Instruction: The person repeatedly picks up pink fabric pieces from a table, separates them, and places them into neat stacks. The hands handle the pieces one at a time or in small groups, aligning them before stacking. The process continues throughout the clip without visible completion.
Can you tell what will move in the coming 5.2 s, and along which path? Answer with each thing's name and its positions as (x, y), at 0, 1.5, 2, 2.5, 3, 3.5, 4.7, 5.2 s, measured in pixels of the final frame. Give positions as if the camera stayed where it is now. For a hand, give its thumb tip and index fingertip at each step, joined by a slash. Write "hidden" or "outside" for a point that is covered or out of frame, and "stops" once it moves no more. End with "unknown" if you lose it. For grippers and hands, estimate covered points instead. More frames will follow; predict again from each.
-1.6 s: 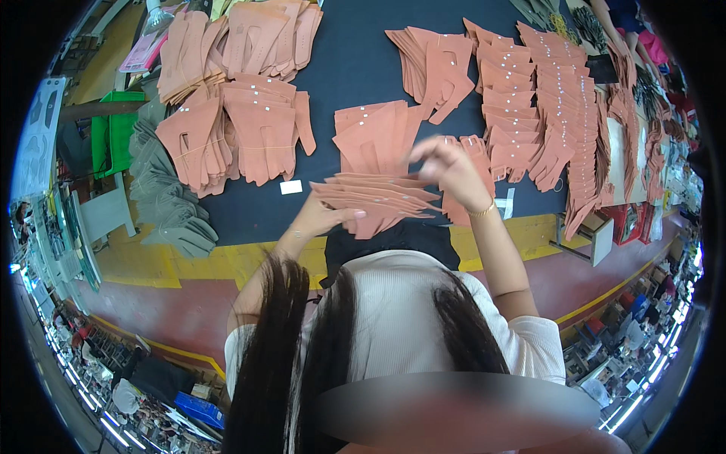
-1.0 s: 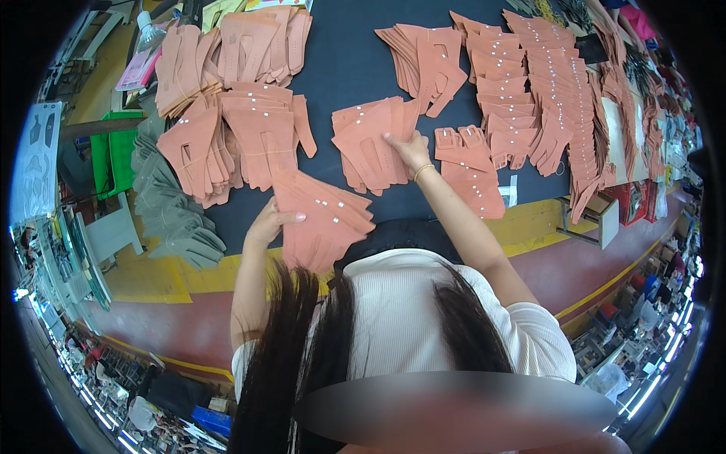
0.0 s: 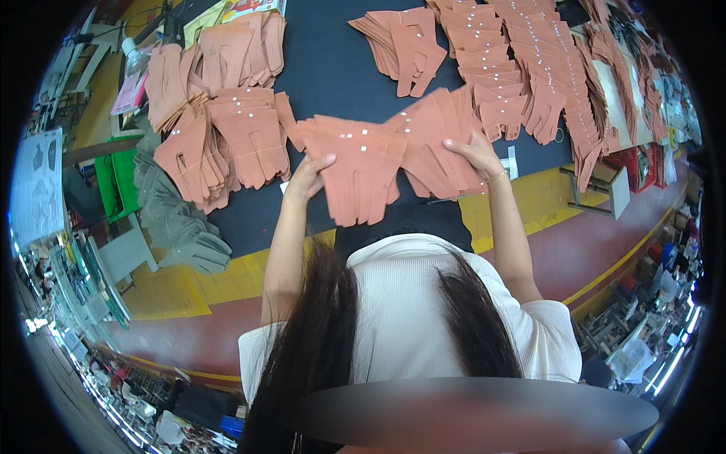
left hand: (335, 156)/(336, 140) (347, 172)/(341, 169) (337, 167)/(328, 165) (342, 164)/(334, 163) (344, 168)/(337, 165) (343, 168)/(331, 167) (345, 167)/(332, 167) (342, 164)/(321, 158)
right hand: (445, 143)/(448, 125) (453, 168)/(462, 171) (457, 149)/(467, 134) (453, 145)/(464, 126) (454, 148)/(465, 130) (454, 150)/(465, 135) (456, 152)/(466, 139) (452, 128)/(456, 125)

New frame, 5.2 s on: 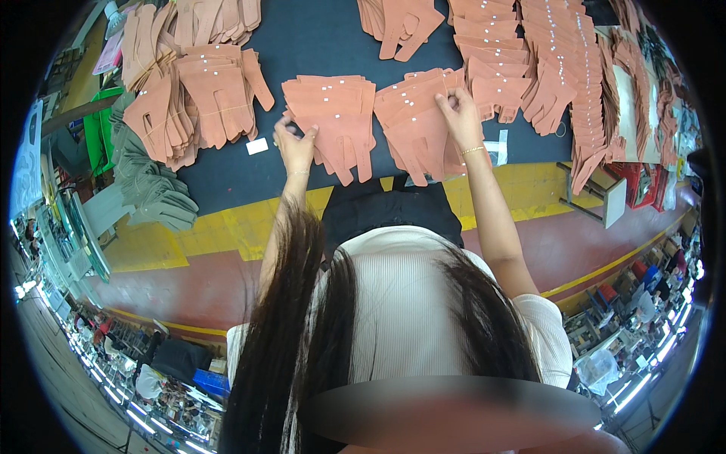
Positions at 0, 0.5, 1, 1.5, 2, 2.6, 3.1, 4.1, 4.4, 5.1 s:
pink glove cutout: (422, 138) (440, 87) (525, 74) (428, 136) (491, 121) (555, 150) (534, 102) (552, 103) (552, 103) hidden
pink glove cutout: (340, 138) (340, 138) (339, 116) (387, 59) (496, 78) (545, 145) (534, 101) hidden hidden hidden
pink slotted glove cutout: hidden hidden (441, 79) (441, 79) (441, 79) (441, 79) (441, 79) (441, 79) (450, 84) (504, 93)
left hand: (313, 126)/(292, 117) (332, 86)/(336, 81) (333, 86)/(331, 83) (382, 36)/(374, 35) (477, 89)/(470, 87) (541, 149)/(540, 127) (535, 84)/(533, 69) (428, 84)/(419, 66) (325, 123)/(317, 110) (322, 104)/(321, 84)
right hand: (439, 100)/(445, 97) (471, 104)/(469, 98) (577, 111)/(586, 106) (484, 110)/(493, 99) (551, 106)/(553, 106) (596, 141)/(597, 145) (558, 97)/(561, 102) (506, 81)/(510, 75) (475, 72)/(494, 62) (531, 94)/(528, 85)

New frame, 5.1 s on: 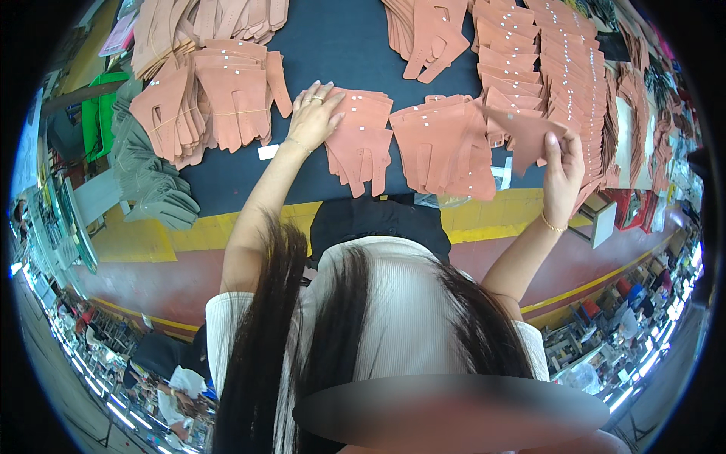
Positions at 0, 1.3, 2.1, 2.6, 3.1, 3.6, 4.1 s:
pink slotted glove cutout: (526, 134) (436, 153) (434, 160) stops
left hand: (339, 115)/(340, 94) (341, 122)/(345, 104) (338, 105)/(342, 87) (338, 112)/(338, 86) (332, 116)/(330, 97) (331, 117)/(325, 95) (335, 131)/(321, 122)
right hand: (547, 134)/(545, 124) (455, 121)/(464, 105) (460, 116)/(464, 100) (457, 121)/(464, 104) (453, 119)/(465, 103) (452, 122)/(465, 112) (449, 131)/(461, 126)

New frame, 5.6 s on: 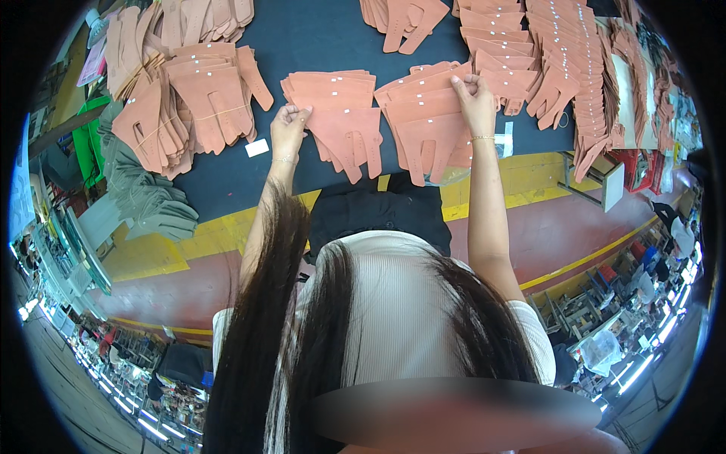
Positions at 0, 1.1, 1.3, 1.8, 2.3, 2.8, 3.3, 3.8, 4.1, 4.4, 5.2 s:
pink slotted glove cutout: (425, 102) (515, 111) (467, 108) (516, 110) (548, 115) (563, 111) (547, 117) (545, 102) (546, 98) (548, 101) (552, 103)
pink glove cutout: (335, 104) (351, 35) (398, 118) (501, 76) (536, 151) (574, 147) (562, 151) (541, 101) (542, 98) (544, 100) hidden
left hand: (310, 107)/(305, 109) (299, 35)/(334, 31) (384, 59)/(428, 60) (460, 53)/(498, 70) (529, 89)/(527, 84) (533, 87)/(538, 78) (526, 95)/(530, 86) (539, 79)/(537, 79) (533, 78)/(528, 78) (538, 93)/(536, 90) (534, 128)/(526, 96)
right hand: (453, 81)/(465, 80) (548, 96)/(560, 89) (532, 89)/(539, 84) (560, 107)/(559, 101) (582, 117)/(580, 112) (600, 103)/(600, 94) (573, 118)/(582, 106) (561, 99)/(561, 98) (561, 98)/(560, 95) (563, 99)/(563, 96) (568, 90)/(586, 88)

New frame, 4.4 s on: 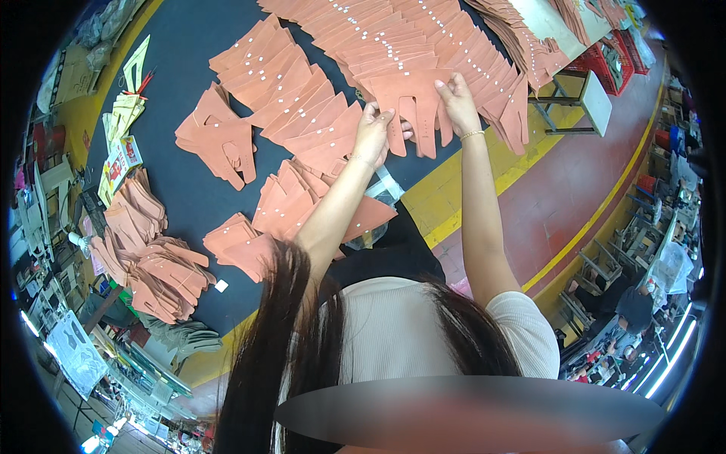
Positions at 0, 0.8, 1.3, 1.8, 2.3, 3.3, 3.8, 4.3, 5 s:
pink slotted glove cutout: hidden hidden hidden (281, 210) (269, 224) (239, 259) (270, 246) (285, 242) (303, 244)
pink glove cutout: hidden hidden hidden (244, 229) (248, 223) (202, 235) (219, 225) (241, 220) (289, 234)
left hand: (392, 108)/(391, 104) (405, 152)/(380, 124) (279, 244)/(274, 234) (233, 245)/(227, 237) (233, 235)/(229, 236) (196, 256)/(221, 229) (229, 244)/(251, 220) (252, 239)/(273, 219) (266, 235)/(291, 218)
right hand: (435, 81)/(437, 76) (428, 70)/(443, 50) (280, 176)/(274, 171) (281, 185)/(280, 180) (275, 194)/(271, 194) (259, 222)/(256, 210) (314, 204)/(315, 192) (333, 205)/(339, 194) (359, 202)/(357, 198)

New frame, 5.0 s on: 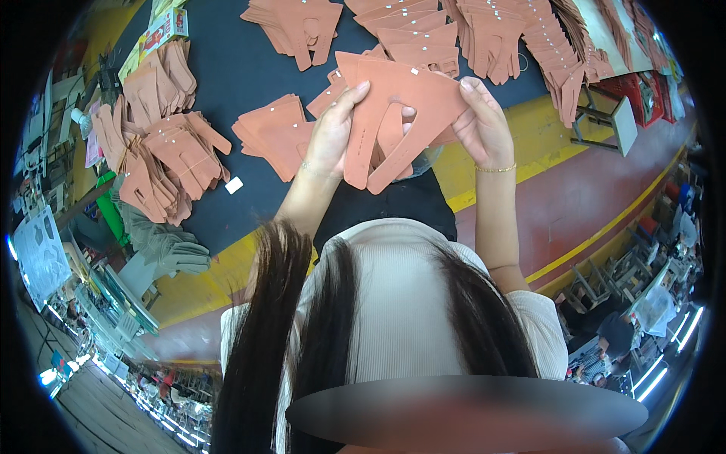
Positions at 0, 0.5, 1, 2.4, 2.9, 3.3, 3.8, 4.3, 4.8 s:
pink slotted glove cutout: (397, 108) (414, 109) (501, 68) (494, 57) stops
pink glove cutout: (380, 96) (404, 99) (499, 67) (493, 58) (492, 54) hidden hidden hidden hidden
left hand: (361, 83)/(387, 81) (386, 88)/(400, 87) (485, 58)/(485, 63) (470, 47)/(462, 54) (482, 61)/(486, 70) (462, 113)/(467, 123) (284, 136)/(292, 133) (260, 128)/(254, 127) (261, 120)/(262, 124)
right hand: (466, 85)/(464, 82) (464, 98)/(473, 86) (523, 53)/(531, 42) (510, 39)/(511, 30) (511, 38)/(513, 23) (511, 27)/(520, 12) (369, 73)/(365, 60) (374, 70)/(375, 53) (365, 78)/(372, 68)

